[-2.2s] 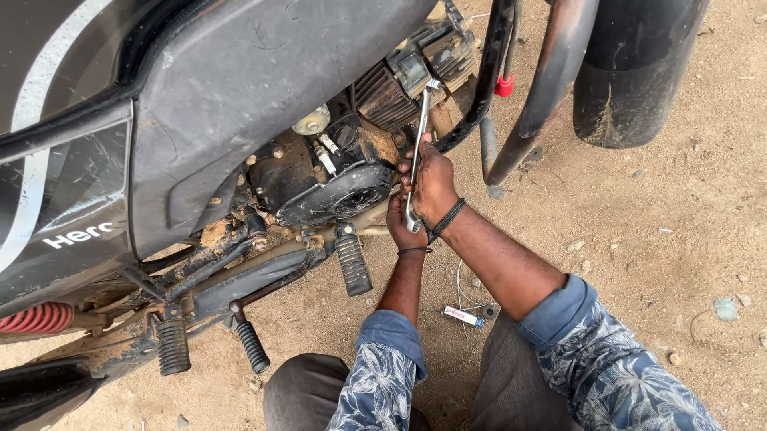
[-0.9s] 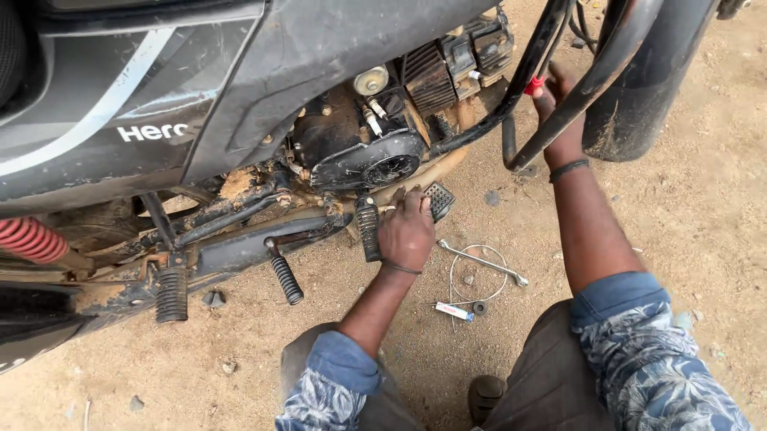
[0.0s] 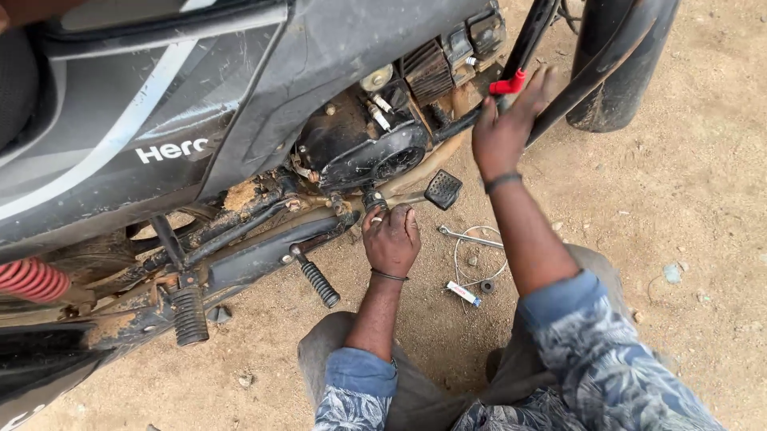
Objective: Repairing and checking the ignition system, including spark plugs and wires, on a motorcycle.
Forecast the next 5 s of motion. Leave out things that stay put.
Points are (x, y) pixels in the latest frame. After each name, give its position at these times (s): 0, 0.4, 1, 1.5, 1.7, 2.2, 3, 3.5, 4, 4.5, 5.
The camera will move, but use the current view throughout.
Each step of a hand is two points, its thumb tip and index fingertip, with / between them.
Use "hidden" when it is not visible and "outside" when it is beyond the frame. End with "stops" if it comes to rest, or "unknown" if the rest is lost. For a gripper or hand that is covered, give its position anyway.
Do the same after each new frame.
red spark plug cap: (508, 84) (510, 55) (494, 60) (482, 62) (473, 63) (470, 67) (466, 66) (461, 70) (465, 68) (457, 72) (457, 72)
left hand: (410, 211)/(405, 208) (412, 210)/(406, 204) (416, 213)/(413, 211) (424, 219)/(422, 216) (419, 219)/(418, 219) (421, 222)/(418, 223) (413, 218)/(410, 217) (418, 228)/(416, 226) (409, 222)/(406, 222) (405, 217)/(403, 216) (406, 218)/(404, 216)
right hand: (493, 99)/(548, 66) (514, 56)/(525, 49) (500, 60)/(510, 50) (487, 62)/(494, 56) (485, 63)/(490, 56) (475, 68)/(482, 67) (462, 64)/(480, 61) (470, 58)/(481, 61) (452, 83)/(473, 66) (551, 47)/(549, 27) outside

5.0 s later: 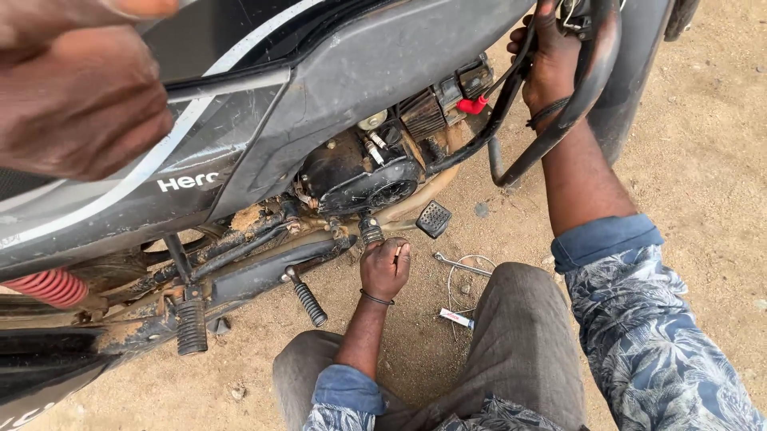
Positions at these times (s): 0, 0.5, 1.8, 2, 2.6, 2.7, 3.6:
left hand: (406, 245)/(404, 243) (403, 240)/(400, 238) (404, 243)/(401, 240) (405, 245)/(403, 242) (397, 242)/(390, 236) (398, 243)/(388, 234) (563, 417)/(501, 342)
right hand: (547, 12)/(529, 25) (519, 20)/(514, 39) (516, 14)/outside outside (526, 40)/outside (532, 75)/(571, 28) (485, 336)/(447, 306)

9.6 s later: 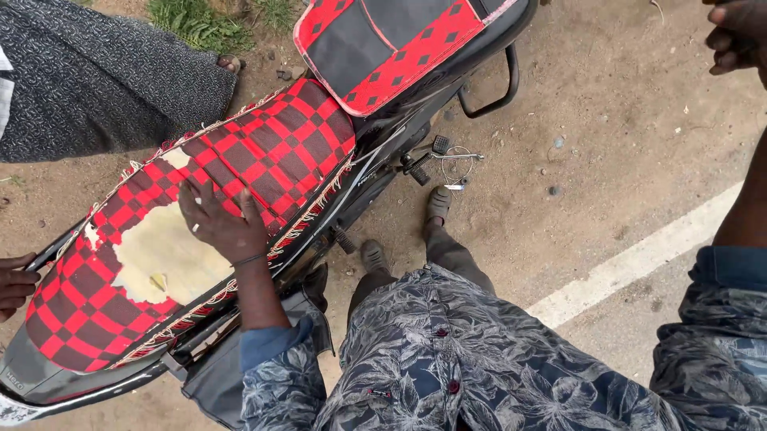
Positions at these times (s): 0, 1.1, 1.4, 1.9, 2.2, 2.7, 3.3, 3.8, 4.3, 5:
motorcycle handlebar with black throttle grip: hidden (631, 81) (625, 74) (623, 79) (622, 73) (631, 75) (621, 74) (622, 77) (620, 70) (622, 77)
left hand: (244, 187)/(203, 180) (250, 203)/(209, 212) (247, 214)/(208, 228) (249, 218)/(211, 232) (250, 222)/(214, 236) (252, 219)/(217, 234) (249, 224)/(216, 239) (256, 229)/(220, 243) (251, 230)/(217, 246) (245, 227)/(215, 240)
right hand: (708, 13)/(711, 9) (631, 129)/(625, 99) (624, 121)/(619, 90) (618, 128)/(629, 89) (622, 124)/(634, 85) (626, 126)/(636, 86) (619, 124)/(631, 82) (621, 126)/(633, 84) (619, 121)/(629, 77) (614, 128)/(629, 85)

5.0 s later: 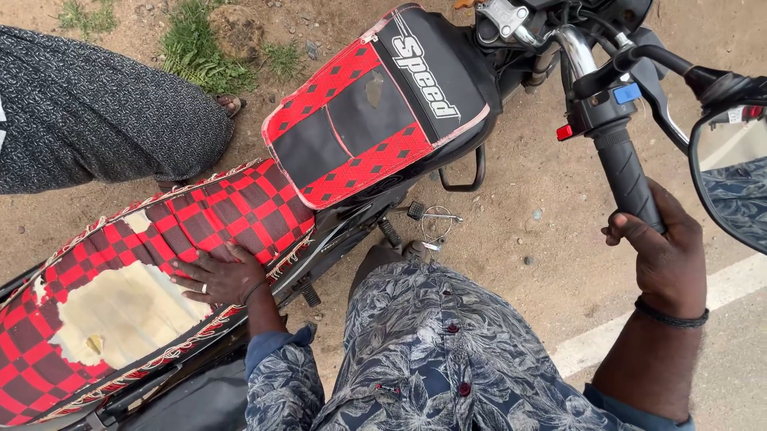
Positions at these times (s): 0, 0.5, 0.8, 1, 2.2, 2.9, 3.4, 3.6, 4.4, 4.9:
keys with orange keychain: (465, 2) (465, 2) (465, 2) (465, 2) (501, 64) (504, 82) (509, 71) (497, 48) stops
motorcycle handlebar with black throttle grip: (626, 172) (626, 178) (621, 192) (616, 196) (611, 234) (618, 238) (625, 234) (621, 230) (618, 217) (634, 227)
left hand: (229, 241)/(194, 250) (232, 238)/(200, 247) (239, 224)/(213, 227) (341, 165)/(324, 147) (516, 75)/(506, 43) (494, 80)/(483, 71) (525, 97)/(509, 55) (505, 91)/(494, 52) (505, 124)/(503, 115) (616, 233)/(654, 218)
right hand: (614, 216)/(630, 180) (615, 221)/(630, 186) (614, 234)/(628, 197) (608, 239)/(623, 203) (604, 271)/(615, 242) (609, 273)/(620, 245) (613, 270)/(626, 243) (609, 267)/(624, 239) (600, 252)/(627, 225) (616, 253)/(655, 226)

